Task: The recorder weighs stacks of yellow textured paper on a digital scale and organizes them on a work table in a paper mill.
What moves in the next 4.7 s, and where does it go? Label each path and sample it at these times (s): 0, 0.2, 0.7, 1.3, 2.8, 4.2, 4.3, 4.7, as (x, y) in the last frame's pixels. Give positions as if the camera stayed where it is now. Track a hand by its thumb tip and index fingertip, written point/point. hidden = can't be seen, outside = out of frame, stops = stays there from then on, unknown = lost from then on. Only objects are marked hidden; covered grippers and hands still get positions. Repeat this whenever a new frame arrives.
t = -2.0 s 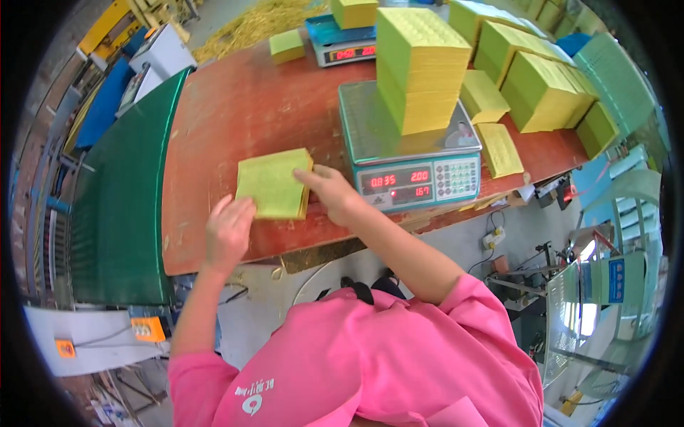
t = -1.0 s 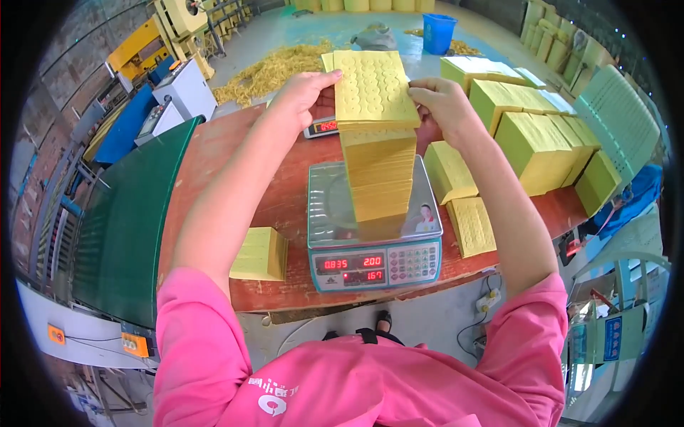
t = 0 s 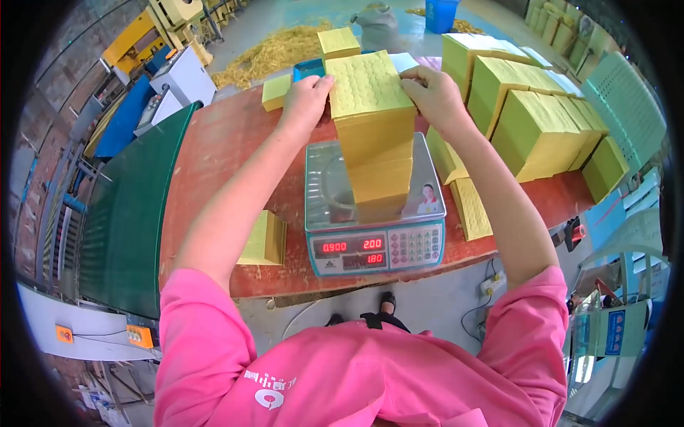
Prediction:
left hand: (333, 78)/(335, 95) (327, 77)/(326, 97) (282, 120)/(288, 136) (281, 408)/outside (335, 99)/(323, 92) (324, 127)/(340, 106) (326, 130)/(340, 111) (308, 113)/(314, 93)
right hand: (405, 83)/(404, 79) (406, 84)/(403, 81) (462, 123)/(450, 115) (453, 243)/(445, 235) (425, 81)/(408, 66) (417, 133)/(421, 102) (415, 133)/(419, 102) (429, 141)/(432, 117)

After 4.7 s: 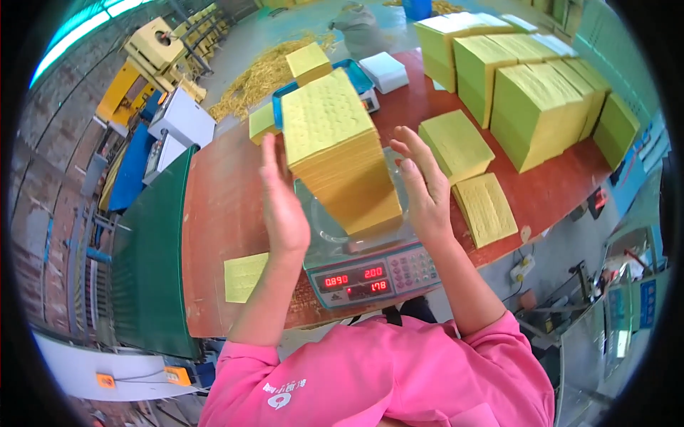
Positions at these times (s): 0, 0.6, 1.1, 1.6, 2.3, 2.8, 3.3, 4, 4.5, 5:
tall yellow paper stack: (340, 155) (340, 155) (340, 155) (355, 183) (358, 206) (546, 192) (607, 146) (604, 140) stops
medium yellow paper stack: (246, 278) (246, 278) (246, 278) (246, 278) (246, 278) (246, 278) (246, 278) (246, 278) (253, 273) (218, 274)
left hand: (264, 169)/(275, 137) (256, 94)/(249, 108) (253, 97)/(270, 110) (305, 109)/(310, 118) (300, 154)/(314, 162) (527, 158)/(520, 167) (608, 128)/(592, 138) (511, 183)/(516, 191) (289, 282)/(266, 261) (239, 284)/(223, 265)
right hand: (407, 163)/(406, 133) (450, 214)/(441, 189) (404, 128)/(393, 126) (370, 123)/(362, 137) (395, 254)/(378, 256) (560, 213)/(546, 213) (608, 192)/(610, 188) (539, 225)/(532, 221) (359, 330)/(349, 331) (345, 306)/(329, 302)

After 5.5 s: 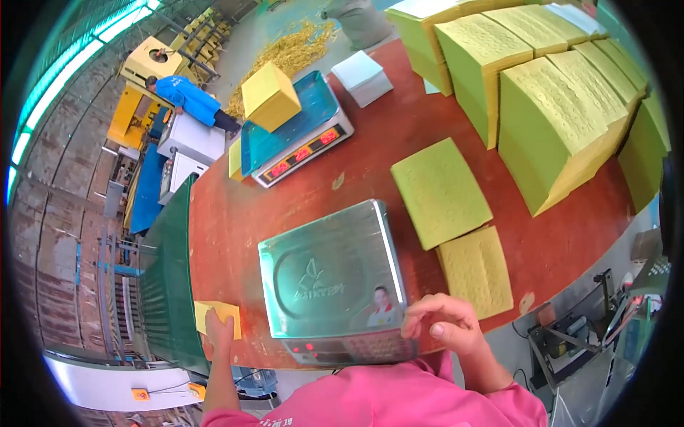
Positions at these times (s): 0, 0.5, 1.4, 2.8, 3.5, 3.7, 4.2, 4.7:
medium yellow paper stack: (217, 319) (215, 317) (237, 310) (248, 320) stops
thick yellow paper stack: (440, 192) (440, 192) (440, 192) (440, 192) (448, 211) (449, 206) (452, 215) (455, 270)
thin yellow paper stack: (476, 272) (476, 272) (476, 272) (461, 268) (476, 305) (485, 300) (523, 286) (549, 268)
left hand: (231, 320)/(213, 307) (235, 309)/(214, 295) (216, 311)/(218, 302) (433, 175)/(420, 134) (447, 179)/(448, 156) (445, 161)/(438, 123) (448, 193)/(435, 173) (460, 250)/(454, 224)
right hand: (430, 332)/(409, 315) (444, 320)/(421, 309) (244, 335)/(244, 318) (472, 291)/(505, 270) (497, 331)/(520, 315) (509, 327)/(526, 308) (520, 312)/(542, 287) (484, 330)/(498, 311)

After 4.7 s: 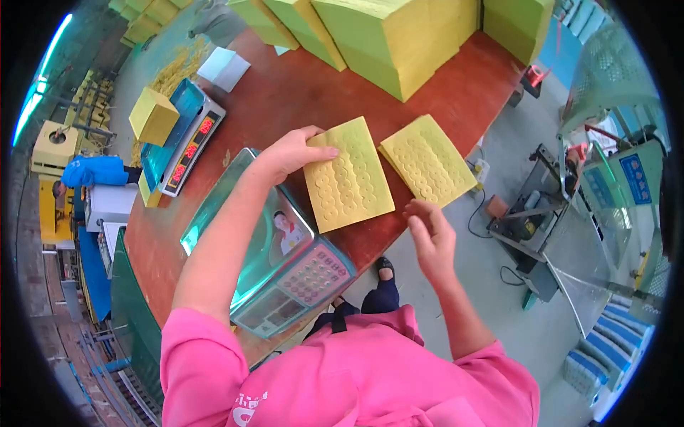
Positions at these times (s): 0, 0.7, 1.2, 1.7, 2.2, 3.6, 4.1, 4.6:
thick yellow paper stack: (346, 174) (407, 225) (357, 281) (210, 260) (207, 261) (176, 320) (181, 316) (183, 315)
left hand: (340, 153)/(333, 140) (393, 217)/(376, 192) (306, 286)/(306, 235) (215, 269)/(202, 248) (194, 271)/(201, 248) (163, 341)/(170, 328) (167, 336)/(175, 325) (170, 337)/(176, 325)
right hand: (411, 219)/(417, 197) (452, 226)/(430, 215) (391, 331)/(388, 237) (213, 248)/(222, 225) (221, 233)/(228, 218) (182, 300)/(181, 300) (193, 293)/(192, 290) (200, 294)/(198, 286)

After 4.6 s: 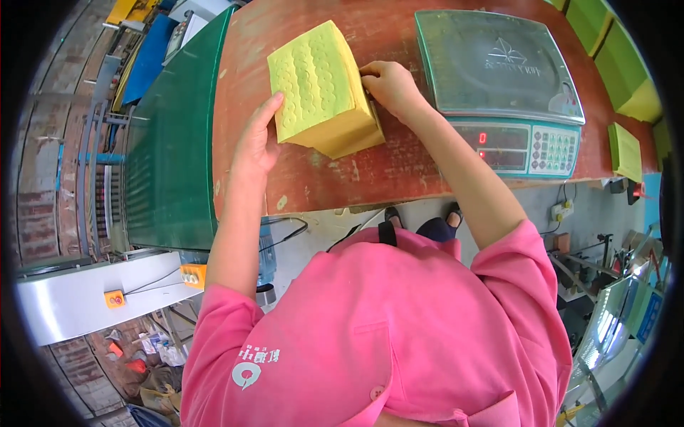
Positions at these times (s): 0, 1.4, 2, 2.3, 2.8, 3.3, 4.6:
medium yellow paper stack: (353, 132) (363, 163) (348, 132) (352, 133) (339, 134) (331, 139) (311, 117)
thick yellow paper stack: (317, 85) (287, 166) (283, 160) (286, 158) (273, 140) (286, 127) (237, 165)
left hand: (278, 94)/(289, 93) (259, 178)/(279, 164) (278, 170)/(281, 157) (270, 168)/(281, 159) (241, 159)/(245, 138) (252, 138)/(269, 130) (221, 181)/(239, 159)
right hand: (364, 80)/(359, 74) (375, 199)/(385, 184) (373, 136)/(385, 116) (384, 123)/(384, 117) (351, 147)/(348, 136) (349, 133)/(347, 125) (270, 159)/(276, 138)

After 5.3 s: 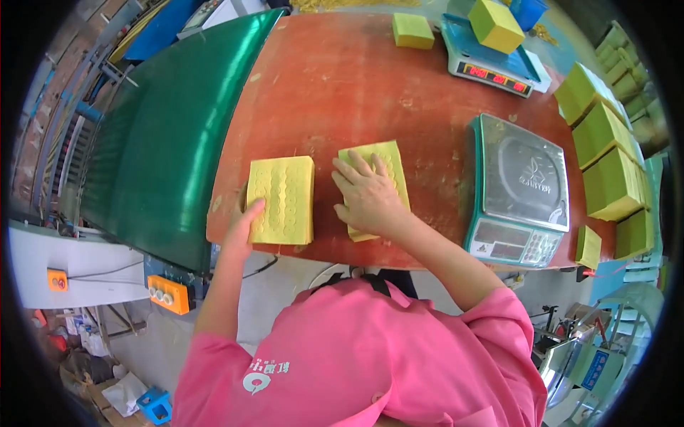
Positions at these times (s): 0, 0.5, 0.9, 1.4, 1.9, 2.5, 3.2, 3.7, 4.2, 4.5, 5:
medium yellow paper stack: (374, 189) (385, 174) stops
thick yellow paper stack: (281, 200) (308, 192) stops
small yellow paper stack: (413, 31) (413, 31) (422, 42) (298, 76) (240, 158) (243, 226) (239, 233) (225, 249) (262, 163) (380, 50) (406, 36)
left hand: (260, 204)/(261, 192) (242, 212)/(230, 201) (272, 223)/(251, 201) (269, 216)/(245, 196) (237, 219)/(220, 211) (229, 255)/(251, 245) (219, 259)/(239, 254) (194, 282)/(211, 261) (209, 204)/(228, 178) (243, 205)/(225, 196) (263, 233)/(243, 222)
right hand: (339, 205)/(337, 171) (384, 69)/(389, 48) (414, 37)/(429, 29) (294, 82)/(310, 61) (236, 172)/(250, 142) (229, 198)/(242, 181) (256, 247)/(267, 240) (232, 250)/(247, 225) (293, 175)/(304, 144) (393, 47)/(392, 53) (404, 38)/(411, 46)

